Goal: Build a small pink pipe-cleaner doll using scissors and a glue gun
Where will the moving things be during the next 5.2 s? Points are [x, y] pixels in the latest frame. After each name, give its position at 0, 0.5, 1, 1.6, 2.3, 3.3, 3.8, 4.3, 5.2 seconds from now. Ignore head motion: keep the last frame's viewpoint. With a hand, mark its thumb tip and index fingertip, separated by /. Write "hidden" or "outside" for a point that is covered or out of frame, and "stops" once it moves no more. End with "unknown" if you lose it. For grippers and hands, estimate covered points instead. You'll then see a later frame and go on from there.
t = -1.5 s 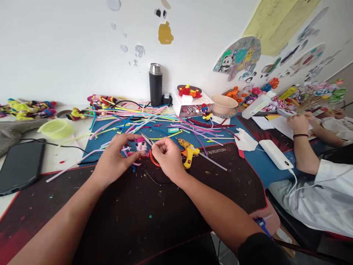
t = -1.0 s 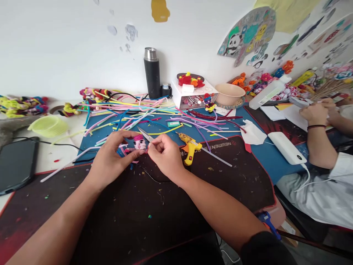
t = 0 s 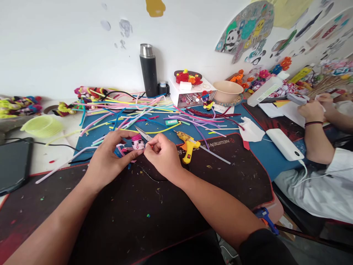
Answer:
right hand: [146, 146]/[151, 147] [145, 148]/[151, 148] [145, 148]/[150, 149] [147, 144]/[148, 146] [147, 144]/[146, 143] [146, 144]/[145, 144] [147, 143]/[144, 143] [147, 143]/[144, 142] [146, 145]/[144, 146]

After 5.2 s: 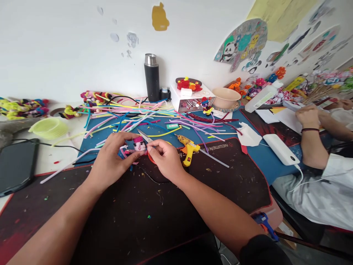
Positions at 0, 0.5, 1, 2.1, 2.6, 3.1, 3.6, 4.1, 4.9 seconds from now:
pink and white pipe-cleaner doll head: [140, 145] [140, 145] [138, 144] [131, 139] [131, 139] [129, 136] [131, 137] [134, 140] [142, 149]
left hand: [142, 149]/[141, 139] [142, 149]/[141, 139] [141, 148]/[139, 139] [133, 142]/[131, 132] [135, 142]/[132, 132] [131, 142]/[127, 129] [132, 144]/[128, 130] [136, 146]/[134, 133] [142, 151]/[141, 139]
right hand: [148, 148]/[146, 148] [148, 147]/[146, 149] [148, 148]/[146, 149] [154, 150]/[152, 152] [154, 153]/[153, 153] [154, 153]/[152, 155] [153, 155]/[151, 157] [152, 155]/[151, 157] [150, 157]/[148, 149]

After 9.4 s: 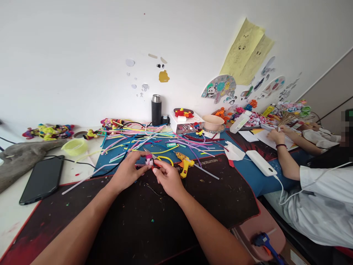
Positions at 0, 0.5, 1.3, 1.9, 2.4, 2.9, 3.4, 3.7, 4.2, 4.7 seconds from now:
pink and white pipe-cleaner doll head: [149, 162] [149, 161] [153, 162] [154, 164] [150, 171] [150, 174] stops
left hand: [151, 164]/[149, 155] [151, 163]/[149, 155] [153, 166]/[154, 158] [153, 167]/[156, 158] [154, 171]/[152, 166] [153, 179]/[153, 167] [131, 151]/[131, 153] [131, 152]/[131, 154] [109, 145]/[109, 145] [117, 158]/[117, 161]
right hand: [153, 169]/[152, 160] [153, 168]/[152, 161] [153, 166]/[151, 167] [153, 166]/[153, 167] [160, 160]/[158, 163] [157, 161]/[156, 165] [183, 164]/[182, 165] [182, 170]/[181, 165] [180, 166]/[180, 169] [178, 168]/[180, 171]

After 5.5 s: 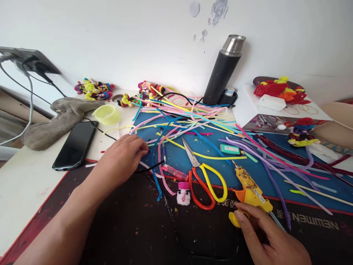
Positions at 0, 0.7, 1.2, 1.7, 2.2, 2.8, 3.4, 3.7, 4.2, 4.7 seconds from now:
tiny black pipe-cleaner piece: hidden [158, 149] [161, 152] [165, 153] [164, 154] [165, 154] [163, 157] [164, 161] [163, 162] [161, 159]
left hand: [146, 149]/[146, 153] [163, 151]/[160, 146] [166, 156]/[168, 145] [171, 160]/[169, 148] [170, 160]/[170, 146] [170, 162]/[168, 148] [167, 169]/[166, 151] [169, 176]/[166, 159] [173, 176]/[167, 165] [170, 170]/[165, 168]

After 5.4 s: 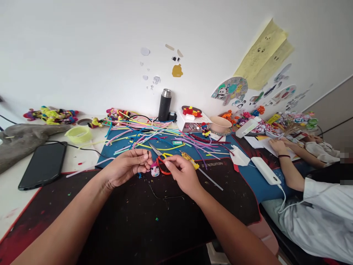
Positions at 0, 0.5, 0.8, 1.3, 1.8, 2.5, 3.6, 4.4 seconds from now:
tiny black pipe-cleaner piece: [148, 152] [151, 157] [151, 157] [152, 156] [154, 154] [155, 155] hidden hidden
left hand: [152, 157]/[151, 158] [154, 163]/[153, 165] [153, 164]/[153, 166] [154, 161]/[154, 165] [157, 160]/[153, 164] [158, 159]/[153, 161] [192, 177]/[185, 179] [199, 172]/[191, 173]
right hand: [167, 163]/[165, 164] [152, 156]/[149, 158] [150, 157]/[150, 159] [151, 154]/[154, 156] [154, 150]/[156, 153] [161, 151]/[162, 155] [193, 169]/[190, 175] [193, 167]/[195, 177]

